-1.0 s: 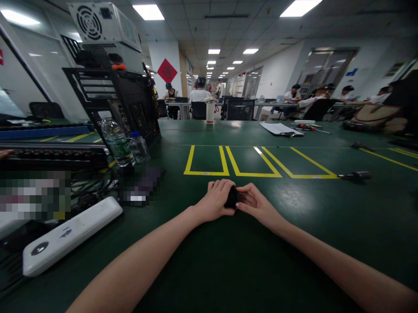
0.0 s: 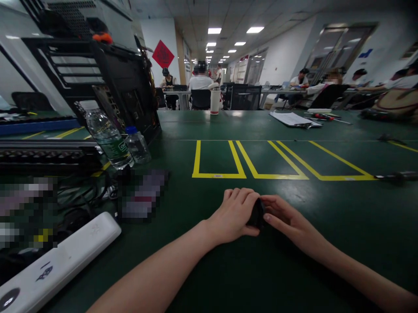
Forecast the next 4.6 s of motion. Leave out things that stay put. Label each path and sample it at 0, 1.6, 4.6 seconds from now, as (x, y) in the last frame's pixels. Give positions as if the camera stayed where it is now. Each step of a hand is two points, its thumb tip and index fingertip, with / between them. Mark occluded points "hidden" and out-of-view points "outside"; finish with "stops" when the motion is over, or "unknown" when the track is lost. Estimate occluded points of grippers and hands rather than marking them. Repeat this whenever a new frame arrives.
left hand: (259, 231)/(263, 201) (270, 232)/(278, 194) (90, 303)/(104, 273)

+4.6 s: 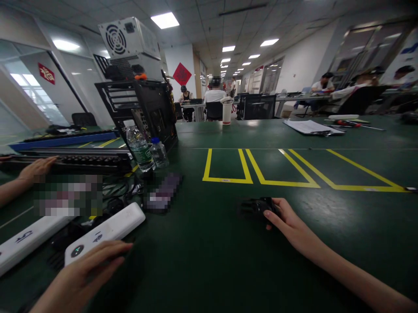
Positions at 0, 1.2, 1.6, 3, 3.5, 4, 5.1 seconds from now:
right hand: (266, 210)/(265, 204) (269, 213)/(266, 206) (266, 213)/(265, 205) (272, 216)/(269, 205) (274, 220)/(270, 206) (274, 216)/(270, 204) (279, 223)/(273, 207)

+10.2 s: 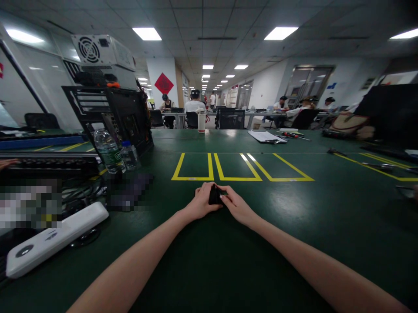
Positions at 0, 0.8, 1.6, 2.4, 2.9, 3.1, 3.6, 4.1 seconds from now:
black computer mouse: (215, 195) (219, 195) (192, 229) (112, 259) (117, 249) (163, 218) (215, 195) (214, 194)
left hand: (221, 205)/(219, 186) (222, 204)/(216, 187) (195, 247)/(197, 216) (119, 275)/(126, 235) (127, 268)/(133, 226) (171, 235)/(172, 204) (221, 206)/(221, 183) (218, 205)/(221, 186)
right hand: (222, 196)/(216, 188) (229, 201)/(227, 186) (211, 236)/(205, 214) (116, 264)/(117, 251) (124, 253)/(123, 240) (168, 221)/(165, 213) (221, 200)/(217, 189) (219, 198)/(217, 189)

